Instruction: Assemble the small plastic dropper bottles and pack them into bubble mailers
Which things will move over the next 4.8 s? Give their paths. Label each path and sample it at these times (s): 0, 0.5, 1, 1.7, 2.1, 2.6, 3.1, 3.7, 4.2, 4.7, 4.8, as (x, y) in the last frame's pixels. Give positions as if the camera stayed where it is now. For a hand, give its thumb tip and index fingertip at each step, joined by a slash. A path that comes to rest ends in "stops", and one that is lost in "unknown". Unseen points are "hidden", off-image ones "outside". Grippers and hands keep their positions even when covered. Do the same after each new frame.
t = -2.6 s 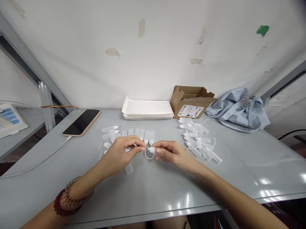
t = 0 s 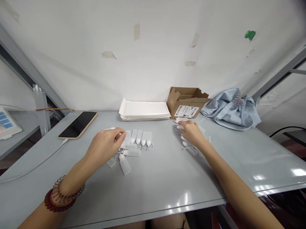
small translucent dropper bottle: (184, 127) (181, 126) (164, 148) (160, 155) (160, 155) (159, 158) (160, 156) (160, 155) (160, 157) (160, 159) (160, 160)
left hand: (125, 133)/(123, 139) (126, 134)/(126, 139) (140, 142)/(143, 135) (145, 149)/(144, 153) (145, 150)/(146, 152) (145, 149)/(147, 152) (145, 148)/(147, 151) (145, 149)/(147, 149) (145, 151)/(148, 152) (146, 155)/(149, 156) (146, 156)/(149, 157)
right hand: (184, 129)/(178, 125) (177, 126)/(174, 119) (162, 144)/(157, 142) (156, 151)/(150, 151) (156, 151)/(150, 151) (156, 154)/(150, 154) (156, 152)/(151, 153) (156, 151)/(151, 152) (156, 154)/(151, 154) (156, 156)/(152, 156) (155, 157)/(152, 156)

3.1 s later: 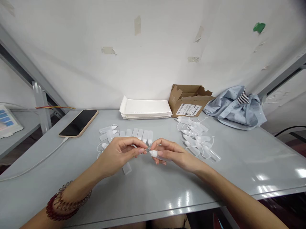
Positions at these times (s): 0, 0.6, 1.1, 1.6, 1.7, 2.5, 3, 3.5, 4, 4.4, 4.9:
small translucent dropper bottle: (161, 156) (162, 155) (162, 157) (161, 159) (161, 160) (160, 161) (145, 141) (107, 137) (111, 136) (111, 135) hidden
left hand: (146, 148)/(148, 150) (146, 148)/(148, 148) (146, 151)/(149, 152) (147, 155)/(150, 156) (147, 156)/(150, 157) (145, 158)/(151, 160) (134, 140)/(133, 141) (94, 139)/(93, 136) (102, 138)/(103, 138) (104, 135)/(102, 138) (121, 129)/(119, 132)
right hand: (157, 152)/(152, 152) (157, 151)/(153, 152) (157, 154)/(152, 154) (157, 156)/(153, 156) (156, 157)/(153, 155) (154, 159)/(152, 156) (158, 147)/(155, 145) (164, 137)/(161, 136) (166, 134)/(164, 134) (178, 122)/(177, 122) (188, 124)/(184, 121)

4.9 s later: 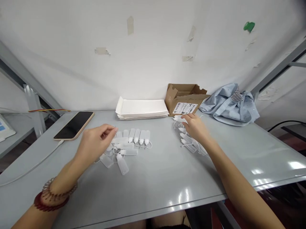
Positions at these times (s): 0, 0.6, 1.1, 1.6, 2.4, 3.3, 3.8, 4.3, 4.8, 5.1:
small translucent dropper bottle: (180, 119) (180, 122) (161, 130) (159, 138) (154, 146) (153, 150) (153, 150) (154, 151) stops
left hand: (117, 130)/(116, 133) (120, 132)/(119, 136) (131, 142)/(132, 142) (143, 151)/(144, 155) (138, 144)/(137, 144) (139, 147)/(138, 146) (138, 147)/(138, 148) (137, 149)/(139, 152) (138, 151)/(140, 154) (138, 151)/(140, 156)
right hand: (185, 123)/(181, 120) (180, 124)/(176, 121) (160, 135)/(160, 128) (155, 142)/(154, 135) (150, 152)/(149, 144) (149, 157)/(145, 148) (149, 156)/(145, 148) (150, 156)/(146, 149) (150, 157)/(145, 152) (149, 157)/(144, 152)

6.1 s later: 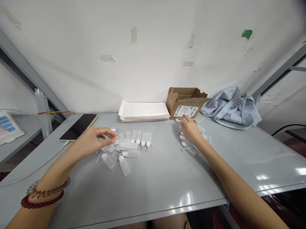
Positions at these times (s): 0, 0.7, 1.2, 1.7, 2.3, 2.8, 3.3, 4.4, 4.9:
small translucent dropper bottle: (182, 122) (183, 123) (170, 129) (155, 142) (155, 148) (150, 154) (151, 155) stops
left hand: (118, 139)/(116, 139) (120, 132)/(120, 136) (129, 138)/(130, 139) (135, 142)/(140, 149) (132, 139)/(130, 147) (137, 144)/(136, 154) (137, 143)/(134, 154) (139, 146)/(138, 156) (140, 151)/(139, 160)
right hand: (181, 122)/(177, 120) (180, 125)/(177, 127) (167, 131)/(166, 123) (155, 145)/(151, 136) (152, 151)/(146, 143) (149, 158)/(143, 150) (149, 158)/(142, 150) (149, 157)/(140, 151) (149, 158)/(139, 154)

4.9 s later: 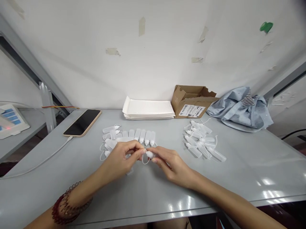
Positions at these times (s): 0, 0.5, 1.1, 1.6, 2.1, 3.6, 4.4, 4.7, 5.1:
small translucent dropper bottle: (156, 156) (127, 125) (130, 127) stops
small translucent dropper bottle: hidden hidden hidden (195, 126) (195, 124) (161, 145) (159, 148) stops
left hand: (145, 150)/(143, 159) (117, 125)/(117, 128) (118, 129)/(117, 132) (119, 130)/(119, 131) (120, 130)/(120, 131) (140, 140)/(140, 142) (144, 145)/(144, 148) stops
right hand: (154, 159)/(144, 153) (171, 133)/(169, 127) (189, 122)/(187, 119) (191, 125)/(187, 122) (190, 127)/(189, 123) (161, 148)/(156, 140) (160, 153)/(152, 144) stops

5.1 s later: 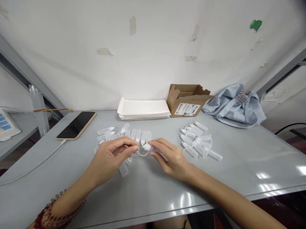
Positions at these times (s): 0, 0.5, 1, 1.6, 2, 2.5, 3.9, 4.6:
small translucent dropper bottle: (154, 149) (154, 151) (153, 154) (142, 140) (134, 136) (134, 137) (136, 131) (136, 131)
small translucent dropper bottle: hidden hidden hidden hidden hidden (190, 132) (162, 148) (157, 160)
left hand: (137, 147)/(139, 149) (138, 150)/(141, 153) (139, 153)/(142, 156) (131, 141)/(132, 144) (122, 137)/(122, 139) (119, 134)/(120, 134) (136, 148)/(140, 138) (138, 148)/(138, 150)
right hand: (154, 154)/(146, 144) (154, 155)/(145, 147) (153, 157)/(144, 152) (156, 147)/(152, 140) (179, 127)/(176, 126) (187, 131)/(184, 130) (168, 142)/(160, 141) (154, 154)/(147, 155)

